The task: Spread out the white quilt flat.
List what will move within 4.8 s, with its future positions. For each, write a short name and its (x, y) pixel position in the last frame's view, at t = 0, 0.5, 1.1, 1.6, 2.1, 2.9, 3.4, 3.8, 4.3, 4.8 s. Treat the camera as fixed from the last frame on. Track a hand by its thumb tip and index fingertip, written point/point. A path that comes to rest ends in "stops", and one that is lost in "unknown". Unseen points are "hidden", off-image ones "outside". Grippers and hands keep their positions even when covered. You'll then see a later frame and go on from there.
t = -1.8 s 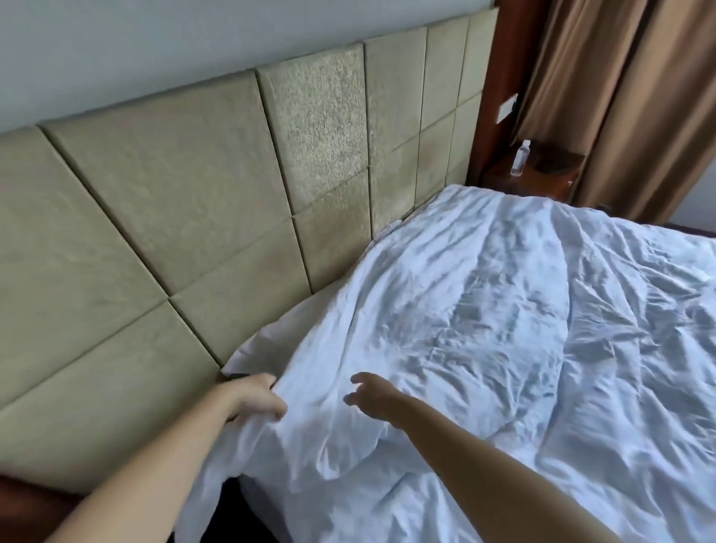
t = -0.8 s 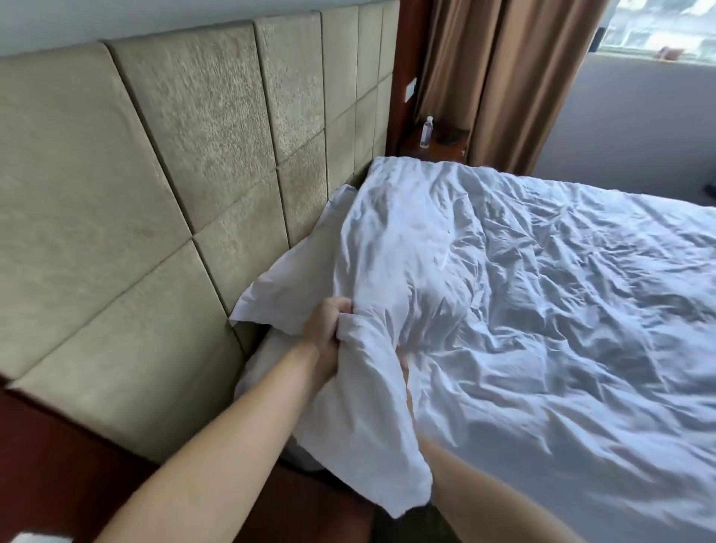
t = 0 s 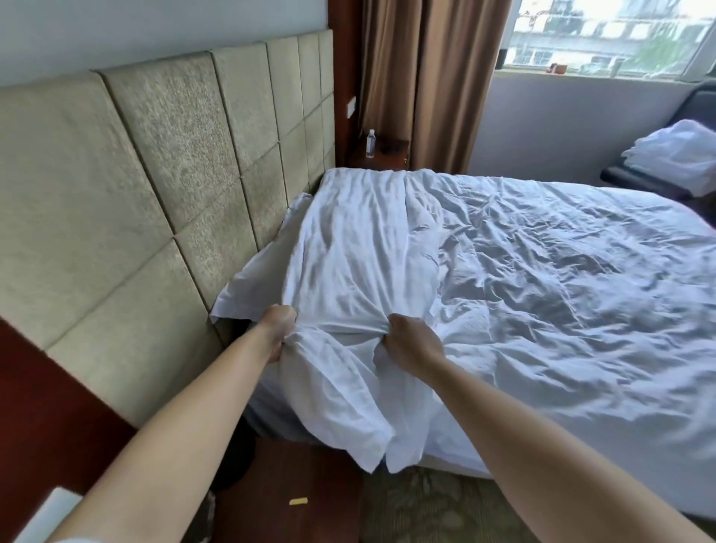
white quilt: (503, 291) (564, 374) (593, 368) (558, 321) (510, 256) (525, 198) (509, 197) (453, 167) (438, 192) (438, 202)
left hand: (285, 322)/(293, 314) (273, 376)/(285, 360) (342, 411)/(359, 437) (346, 324)/(323, 300) (360, 241)/(384, 222) (425, 200)/(425, 197) (401, 172)/(387, 179) (354, 156)/(336, 146) (353, 220)/(345, 201) (351, 245)/(340, 238)
right hand: (390, 339)/(390, 338) (421, 395)/(417, 386) (431, 431)/(425, 419) (393, 480)/(387, 367) (389, 253)/(385, 252) (451, 181)/(443, 178) (439, 199)/(443, 206) (405, 149)/(405, 136) (367, 219)/(374, 199) (353, 218)/(366, 226)

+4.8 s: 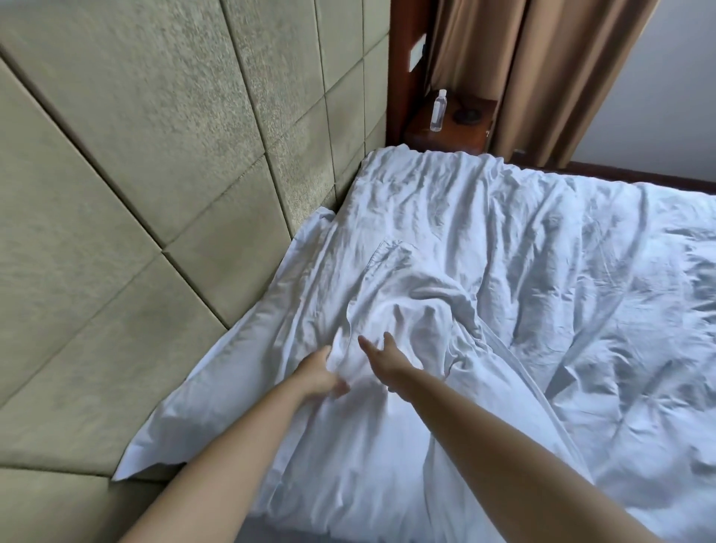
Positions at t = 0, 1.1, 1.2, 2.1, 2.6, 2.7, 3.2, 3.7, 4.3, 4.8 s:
white quilt: (537, 325) (466, 291) (481, 296) outside (705, 472) (669, 472) outside outside outside outside
left hand: (349, 388)/(337, 355) (296, 374)/(271, 337) (295, 369)/(268, 315) outside/(527, 494) outside outside (622, 529)/(613, 521) outside (705, 281)/outside (631, 381)/(652, 348)
right hand: (360, 336)/(387, 330) (308, 306)/(315, 283) (317, 315)/(323, 284) outside/(566, 518) outside outside outside outside outside (708, 436)/outside

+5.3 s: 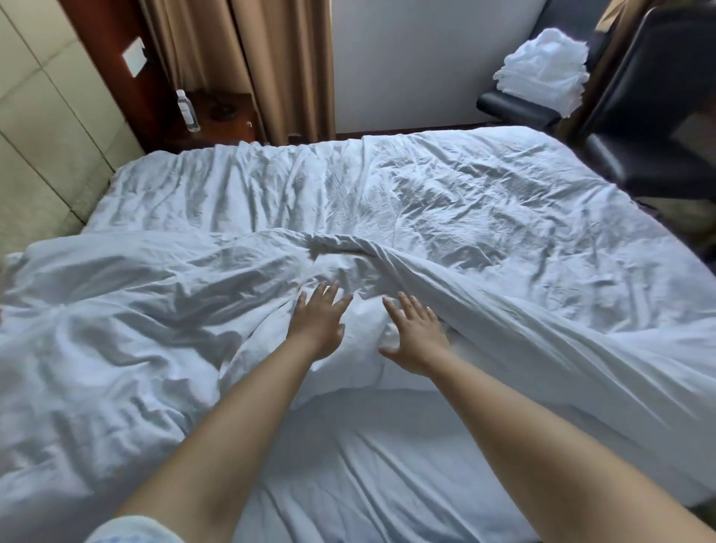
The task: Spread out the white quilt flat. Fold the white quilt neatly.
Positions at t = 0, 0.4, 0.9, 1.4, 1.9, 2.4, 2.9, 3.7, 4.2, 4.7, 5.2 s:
white quilt: (358, 252) (358, 252) (358, 252) (358, 252) (602, 275) (656, 250) outside outside outside outside outside
left hand: (341, 319)/(348, 287) (418, 381)/(428, 341) (626, 498)/(625, 439) (692, 481)/outside (666, 427)/(698, 391) (715, 367)/outside outside outside outside outside outside
right hand: (379, 344)/(386, 292) (453, 406)/(465, 349) (668, 497)/(675, 432) outside outside outside outside outside outside outside outside

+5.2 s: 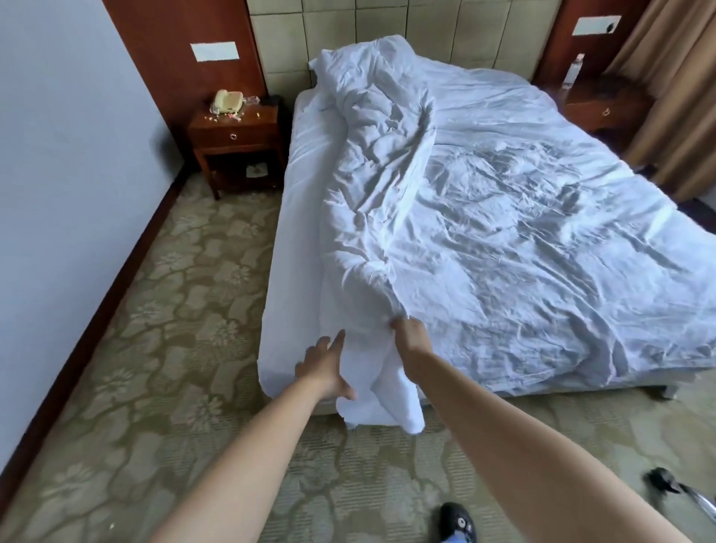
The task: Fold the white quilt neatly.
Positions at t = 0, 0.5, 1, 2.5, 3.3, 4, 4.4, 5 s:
white quilt: (470, 213) (603, 197) (665, 195) outside outside outside outside outside
left hand: (358, 396)/(342, 328) (447, 287)/(431, 262) (558, 299)/(546, 281) (621, 276)/(610, 236) outside/(694, 309) outside/(702, 431) outside (711, 527)/(679, 482)
right hand: (396, 328)/(391, 330) (523, 279)/(541, 276) (680, 244)/(645, 271) outside outside outside outside outside

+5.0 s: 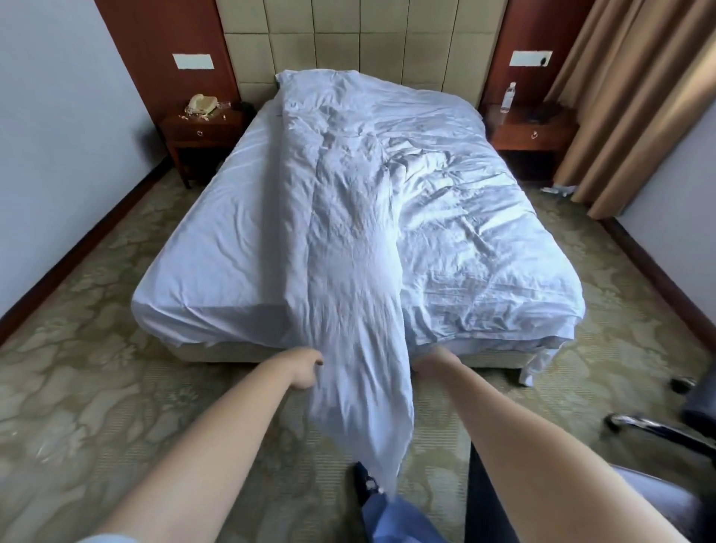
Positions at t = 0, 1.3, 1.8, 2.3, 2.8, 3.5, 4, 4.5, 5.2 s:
white quilt: (408, 202) (404, 182) (375, 193) (368, 169) (366, 164) (365, 178) (368, 183) (372, 188) (414, 174)
left hand: (309, 374)/(324, 358) (315, 288)/(312, 291) (299, 289)/(286, 286) (306, 228)/(304, 232) (274, 214)/(285, 225) unknown
right hand: (415, 367)/(423, 361) (368, 277)/(373, 270) (323, 282)/(322, 279) (292, 265)/(320, 245) (297, 207)/(295, 203) (304, 254)/(305, 262) (366, 243)/(374, 250) (350, 320)/(368, 305) (413, 290)/(420, 282)

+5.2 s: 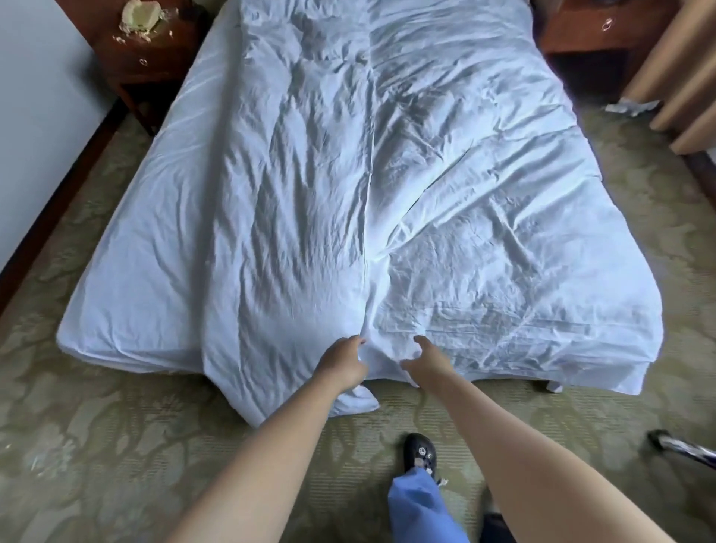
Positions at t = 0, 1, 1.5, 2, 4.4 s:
white quilt: (408, 157) (415, 182) (426, 150) (427, 156) (425, 245)
left hand: (361, 361)/(362, 335) (368, 340)/(362, 328) (322, 303)/(328, 269) (363, 331)/(376, 303) (300, 458)/(317, 493)
right hand: (403, 360)/(416, 334) (423, 322)/(399, 289) (457, 322)/(446, 321) (494, 368)/(477, 351) (242, 399)/(266, 332)

